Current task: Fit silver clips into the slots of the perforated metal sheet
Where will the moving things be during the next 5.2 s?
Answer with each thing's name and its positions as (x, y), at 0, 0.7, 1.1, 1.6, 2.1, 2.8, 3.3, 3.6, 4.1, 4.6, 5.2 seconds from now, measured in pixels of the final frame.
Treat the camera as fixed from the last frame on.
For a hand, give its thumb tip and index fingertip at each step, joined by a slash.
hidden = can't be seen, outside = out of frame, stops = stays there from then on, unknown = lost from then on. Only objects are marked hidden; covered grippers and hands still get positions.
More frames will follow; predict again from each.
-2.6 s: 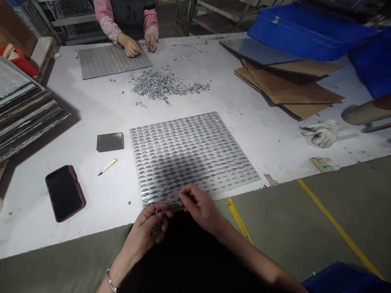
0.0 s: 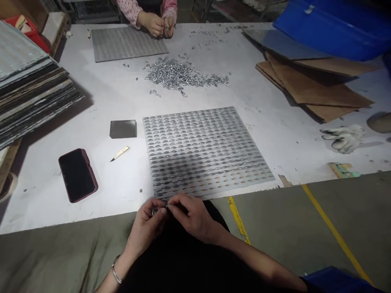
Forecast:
perforated metal sheet: (202, 151) (199, 149) (206, 151) (212, 146) (205, 147) stops
handful of silver clips: (155, 214) hidden hidden hidden (149, 217) (159, 217) (154, 225) (140, 223) (140, 226) (149, 222) (148, 222)
left hand: (164, 208)/(163, 212) (156, 203)/(152, 206) (159, 203)/(152, 205) (157, 194)/(150, 196) (150, 199)/(157, 203) (152, 197)/(165, 196) (157, 203)/(161, 215) (146, 204)/(148, 209) (144, 205)/(146, 205) (153, 204)/(153, 205) (151, 200)/(155, 204)
right hand: (172, 205)/(170, 207) (170, 190)/(171, 189) (198, 193)/(199, 197) (191, 185)/(191, 190) (163, 180)/(165, 186) (167, 206)/(164, 206) (164, 203)/(161, 209) (159, 193)/(158, 196) (158, 188)/(157, 193) (161, 202)/(158, 203) (166, 186)/(167, 186)

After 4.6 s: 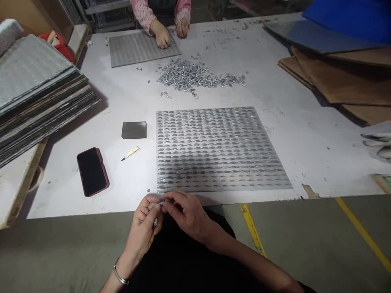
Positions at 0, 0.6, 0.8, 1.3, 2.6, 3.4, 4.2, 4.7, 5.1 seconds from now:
handful of silver clips: (155, 221) (154, 220) (160, 221) hidden (164, 216) (166, 216) (178, 218) (172, 217) (170, 216)
left hand: (160, 203)/(160, 204) (158, 200)/(162, 203) (163, 199)/(162, 211) (168, 195)/(169, 202) (168, 198)/(169, 206) (169, 198)/(176, 202) (187, 201)/(186, 208) (176, 197)/(181, 199) (175, 198)/(182, 199)
right hand: (168, 202)/(165, 202) (173, 187)/(174, 187) (172, 203)/(172, 204) (176, 198)/(176, 201) (179, 197)/(174, 197) (183, 186)/(182, 182) (193, 206)/(189, 205) (191, 180)/(189, 184) (191, 178)/(192, 178)

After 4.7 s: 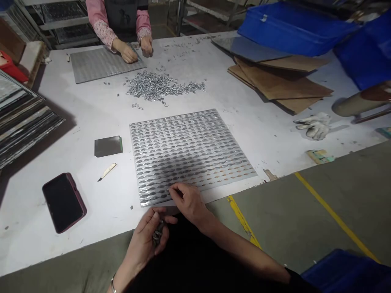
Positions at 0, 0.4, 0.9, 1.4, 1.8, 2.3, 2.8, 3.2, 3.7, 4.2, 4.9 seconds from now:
handful of silver clips: (158, 234) (156, 233) (153, 221) (162, 236) (158, 243) (172, 237) (163, 235) (165, 235) (168, 234) (168, 236) (162, 239)
left hand: (159, 212)/(165, 212) (159, 213)/(167, 211) (165, 215)/(162, 220) (167, 215)/(172, 214) (164, 218)/(167, 222) (176, 217)/(181, 231) (172, 219)/(175, 214) (172, 214)/(176, 220) (175, 214)/(175, 218) (174, 215)/(178, 211) (169, 217)/(170, 219)
right hand: (173, 189)/(171, 194) (173, 187)/(173, 187) (174, 199)/(172, 200) (182, 199)/(176, 198) (172, 193)/(172, 196) (181, 219)/(177, 218) (179, 181)/(179, 185) (180, 197)/(179, 198) (182, 219)/(179, 220) (183, 187)/(180, 189) (172, 192)/(171, 194)

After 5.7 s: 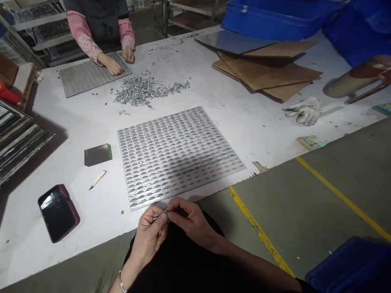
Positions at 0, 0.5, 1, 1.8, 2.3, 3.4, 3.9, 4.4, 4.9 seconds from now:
handful of silver clips: (158, 230) (150, 239) (158, 233) (156, 236) (168, 227) (162, 236) (158, 234) (155, 233) (161, 230)
left hand: (165, 212)/(162, 220) (153, 216)/(159, 216) (164, 214)/(164, 214) (166, 213)/(167, 221) (170, 208)/(173, 214) (168, 220)/(170, 215) (165, 214)/(164, 225) (165, 214)/(167, 215) (170, 212)/(171, 212)
right hand: (168, 216)/(169, 216) (170, 193)/(169, 196) (172, 207)/(170, 206) (173, 181)/(173, 184) (180, 214)/(177, 215) (180, 186)/(179, 188) (178, 184)/(178, 183) (175, 179)/(174, 183) (174, 179)/(175, 183)

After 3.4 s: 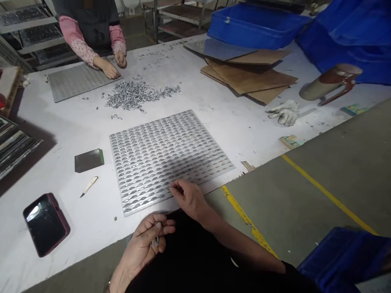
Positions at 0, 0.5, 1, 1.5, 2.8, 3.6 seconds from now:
handful of silver clips: (156, 241) (152, 240) (149, 239) (154, 234) (160, 239) (172, 237)
left hand: (162, 224)/(164, 219) (158, 219)/(158, 230) (159, 218)/(161, 219) (163, 215)/(165, 216) (163, 222)/(166, 218) (159, 208)/(176, 210)
right hand: (173, 189)/(173, 191) (171, 186)/(171, 185) (168, 182)/(168, 186) (167, 182)/(168, 186) (170, 192)/(170, 195) (175, 234)/(170, 236)

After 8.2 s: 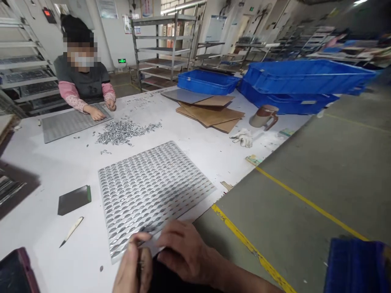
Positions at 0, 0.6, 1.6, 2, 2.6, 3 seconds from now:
handful of silver clips: hidden (167, 272) hidden hidden hidden (156, 255)
right hand: (160, 250)/(156, 245) (174, 253)/(172, 255) (167, 216)/(167, 218) (171, 238)/(168, 239) (167, 249)/(164, 250) (174, 222)/(171, 224)

